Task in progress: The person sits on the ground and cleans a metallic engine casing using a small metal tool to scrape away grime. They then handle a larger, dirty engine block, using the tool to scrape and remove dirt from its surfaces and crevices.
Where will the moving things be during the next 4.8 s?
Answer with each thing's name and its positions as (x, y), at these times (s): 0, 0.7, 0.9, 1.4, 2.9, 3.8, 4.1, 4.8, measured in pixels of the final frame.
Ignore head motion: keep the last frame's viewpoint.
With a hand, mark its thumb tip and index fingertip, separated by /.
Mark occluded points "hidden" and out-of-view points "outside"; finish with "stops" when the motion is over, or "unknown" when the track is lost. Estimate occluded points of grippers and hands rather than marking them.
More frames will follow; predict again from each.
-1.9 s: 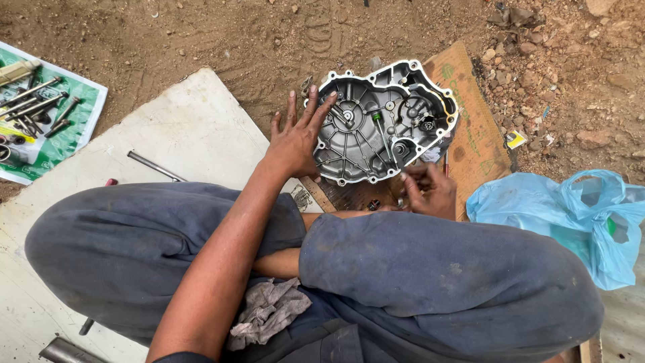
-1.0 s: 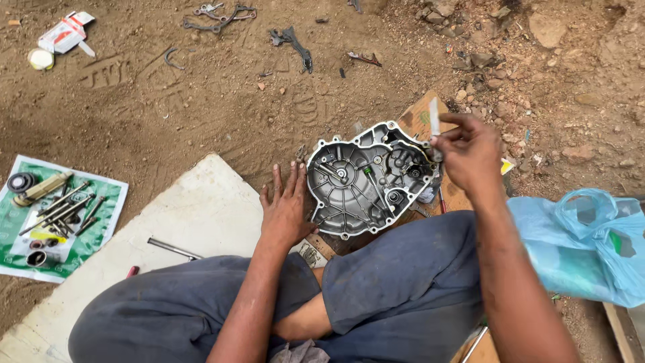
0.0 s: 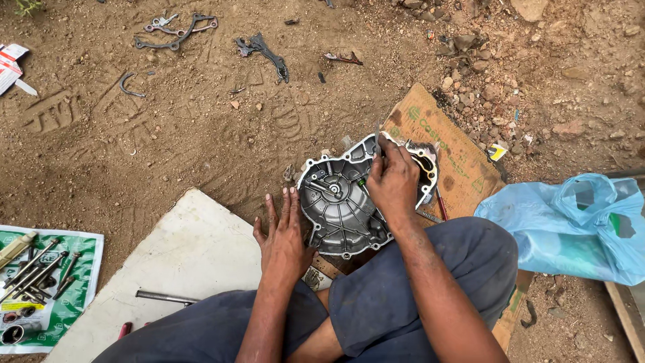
small metal scraper blade: (378, 141) (380, 142) (385, 138) (380, 140) (339, 159) (290, 166) (296, 160) (304, 241)
left hand: (317, 254)/(291, 191) (316, 256)/(292, 194) (317, 257)/(291, 193) (316, 257)/(290, 194) (313, 248)/(289, 189) (308, 245)/(284, 184) (315, 247)/(261, 185) (268, 190)/(241, 169)
right hand: (381, 156)/(383, 137) (379, 160)/(380, 148) (382, 158)/(384, 141) (385, 160)/(386, 140) (346, 178)/(340, 155) (316, 179)/(305, 158) (312, 179)/(290, 165) (337, 227)/(301, 228)

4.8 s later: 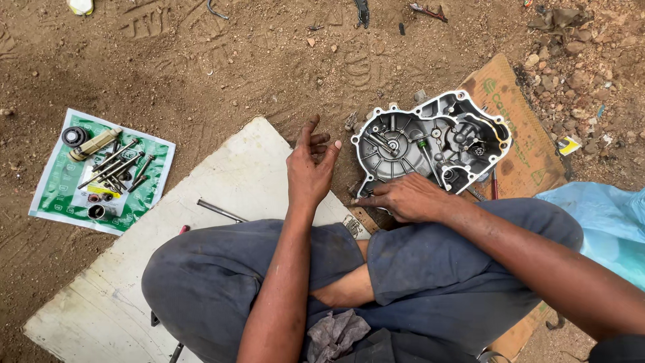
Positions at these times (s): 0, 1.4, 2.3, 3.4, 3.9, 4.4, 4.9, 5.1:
metal engine casing: (428, 148) (426, 139) (425, 138) (424, 134) (421, 140) (403, 143) stops
small metal scraper blade: (357, 204) (354, 192) (355, 187) (358, 187) (357, 189) (353, 180) stops
left hand: (339, 144)/(316, 118) (347, 158)/(357, 139) (353, 163)/(356, 138) (354, 161)/(356, 137) (354, 160)/(356, 138) (350, 159)/(348, 142) stops
right hand: (392, 198)/(357, 190) (391, 191)/(358, 189) (385, 183)/(357, 184) (393, 192)/(368, 187) (388, 193)/(363, 186) (366, 190)/(359, 178) stops

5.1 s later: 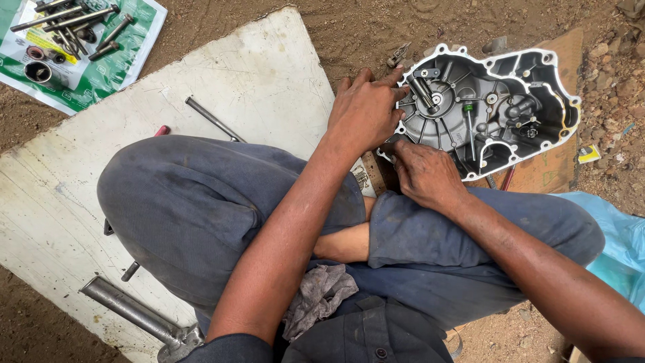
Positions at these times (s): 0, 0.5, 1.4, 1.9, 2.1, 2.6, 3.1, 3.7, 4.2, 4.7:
metal engine casing: (481, 112) (481, 109) (482, 102) (482, 103) (481, 107) (501, 110) (606, 149) (606, 149) (606, 149) (536, 160)
small metal scraper blade: (387, 146) (386, 144) (382, 146) (386, 139) (386, 135) (385, 122) (364, 151) (405, 178) (491, 192) (561, 204)
crumpled grey rag: (317, 298) (317, 298) (317, 298) (317, 298) (317, 298) (317, 298) (334, 287) (332, 207) (405, 349) (405, 349)
left hand: (401, 117)/(406, 92) (401, 115)/(405, 92) (401, 112)/(406, 85) (401, 112)/(406, 86) (401, 112)/(406, 87) (413, 87)/(420, 39) (306, 277)/(314, 270) (278, 207)/(263, 201) (411, 150)/(391, 130) (427, 108)/(408, 113)
right hand: (399, 162)/(401, 153) (397, 156)/(398, 149) (397, 156)/(395, 148) (402, 155)/(393, 145) (406, 149)/(393, 139) (417, 146)/(403, 123) (416, 166)/(405, 146) (474, 209)/(470, 188) (572, 152)/(567, 142) (515, 160)/(543, 138)

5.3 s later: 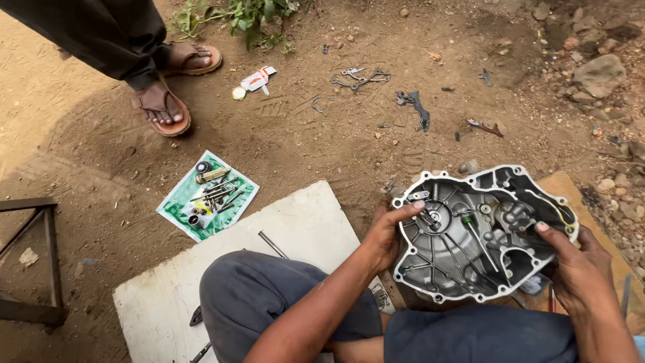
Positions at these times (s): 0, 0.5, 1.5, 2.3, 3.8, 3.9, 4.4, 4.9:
metal engine casing: (482, 234) (453, 141) (468, 42) (490, 35) (466, 40) (468, 38) (462, 42) (465, 44)
left hand: (417, 208)/(406, 196) (425, 120)/(392, 96) (472, 45)/(444, 1) (446, 63)/(470, 5) (427, 64)/outside (425, 63)/(442, 1) (419, 64)/(435, 4) (423, 64)/(439, 7)
right hand: (542, 228)/(550, 219) (464, 194)/(455, 189) (387, 217)/(388, 204) stops

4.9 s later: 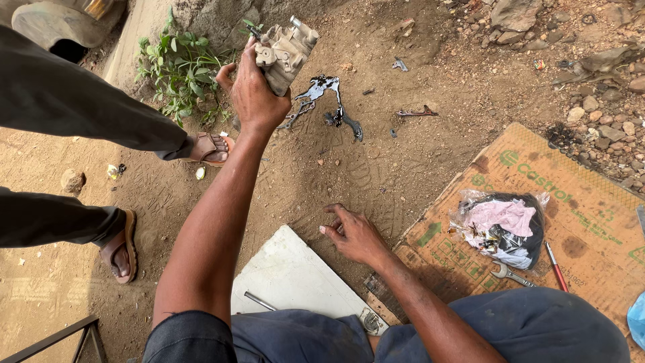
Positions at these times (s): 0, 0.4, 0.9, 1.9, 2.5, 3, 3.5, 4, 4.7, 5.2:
metal engine casing: (284, 57) (284, 60) (282, 65) (274, 147) (288, 172) (335, 217) (369, 236) (367, 231) (363, 233) (359, 224)
small metal scraper blade: (641, 221) (641, 221) (641, 221) hidden (643, 211) outside (453, 209) (425, 196) (448, 196) (440, 179)
left hand: (279, 85)/(250, 40) (278, 88)/(250, 44) (277, 91)/(247, 47) (261, 143)/(236, 124) (279, 173)/(255, 147) (310, 224)/(293, 188) (352, 265)/(339, 231) (358, 266)/(338, 233) (356, 265)/(336, 231) (362, 245)/(332, 216)
right hand: (325, 231)/(327, 211) (325, 232)/(327, 211) (323, 232)/(325, 212) (548, 227)/(556, 194) (633, 229)/outside outside (484, 236)/(483, 216) (457, 222)/(443, 207) (469, 211)/(459, 196) (467, 201)/(456, 177)

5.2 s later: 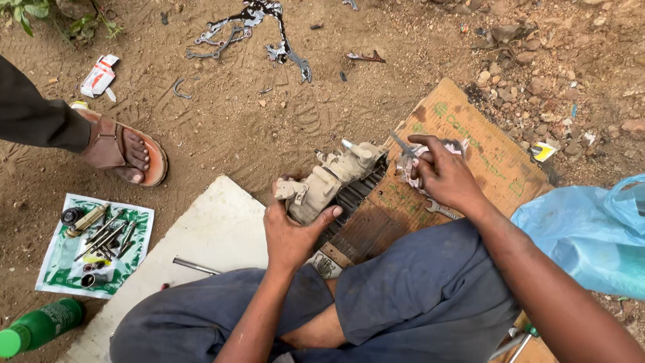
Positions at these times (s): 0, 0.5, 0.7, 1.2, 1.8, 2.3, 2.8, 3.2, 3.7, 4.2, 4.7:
metal engine casing: (333, 190) (318, 213) (318, 211) (347, 190) (357, 181) (347, 174) (361, 154) (371, 146) (374, 159) (378, 169) (385, 182)
small metal scraper blade: (403, 145) (394, 142) (398, 145) (404, 147) (393, 146) (384, 138) (416, 133) (409, 149) (446, 128) (437, 131) (475, 197)
clear plastic bag of rags: (425, 163) (425, 163) (425, 163) (425, 163) (425, 163) (425, 163) (425, 163) (425, 163) (425, 163) (425, 163) (479, 212)
left hand: (339, 212)/(298, 183) (300, 248)/(268, 216) (302, 246)/(270, 215) (345, 213)/(314, 179) (322, 208)/(333, 152) (321, 192)/(288, 151) (348, 148)/(359, 103) (388, 164)/(381, 102) (383, 163)/(366, 139) (374, 197)/(342, 142) (391, 203)/(353, 165)
right hand: (421, 166)/(411, 144) (405, 175)/(386, 148) (412, 176)/(383, 152) (426, 157)/(416, 141) (415, 157)/(409, 148) (406, 151)/(401, 145) (408, 145)/(405, 143) (407, 163)/(397, 163) (449, 139)/(427, 155) (440, 150)/(432, 146) (484, 207)/(485, 202)

